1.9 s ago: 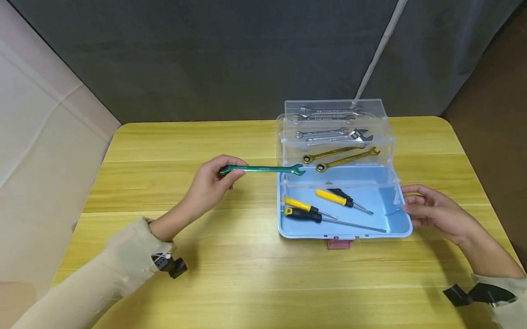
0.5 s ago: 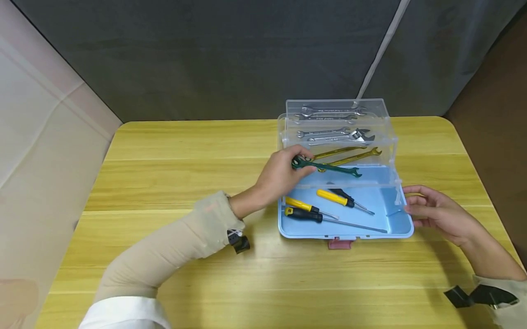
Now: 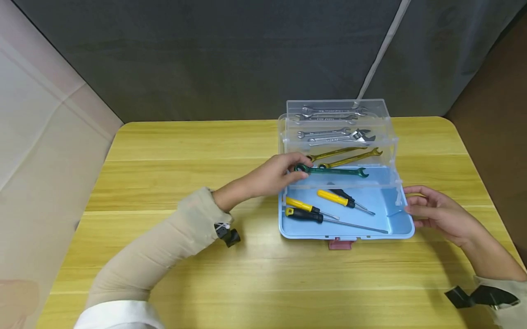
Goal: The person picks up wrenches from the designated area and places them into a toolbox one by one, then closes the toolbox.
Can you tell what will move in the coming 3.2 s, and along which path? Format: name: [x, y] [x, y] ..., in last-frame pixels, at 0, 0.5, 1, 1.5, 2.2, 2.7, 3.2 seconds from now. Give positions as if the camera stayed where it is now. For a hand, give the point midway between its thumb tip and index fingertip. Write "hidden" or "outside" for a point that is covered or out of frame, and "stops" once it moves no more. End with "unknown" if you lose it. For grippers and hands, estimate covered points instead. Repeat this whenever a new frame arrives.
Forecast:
left hand: [299, 170] [298, 176] [298, 178] [299, 174] [260, 129] [273, 142] [273, 141]
right hand: [389, 202] [390, 202] [390, 202] [390, 200] [388, 148] [370, 144] [370, 143]

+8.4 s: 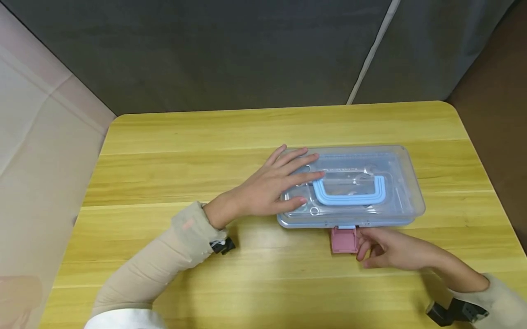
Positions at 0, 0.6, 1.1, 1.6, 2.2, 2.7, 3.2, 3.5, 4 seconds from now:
right hand: [343, 252] [336, 240] [333, 239] [335, 244] [331, 233] [328, 233] stops

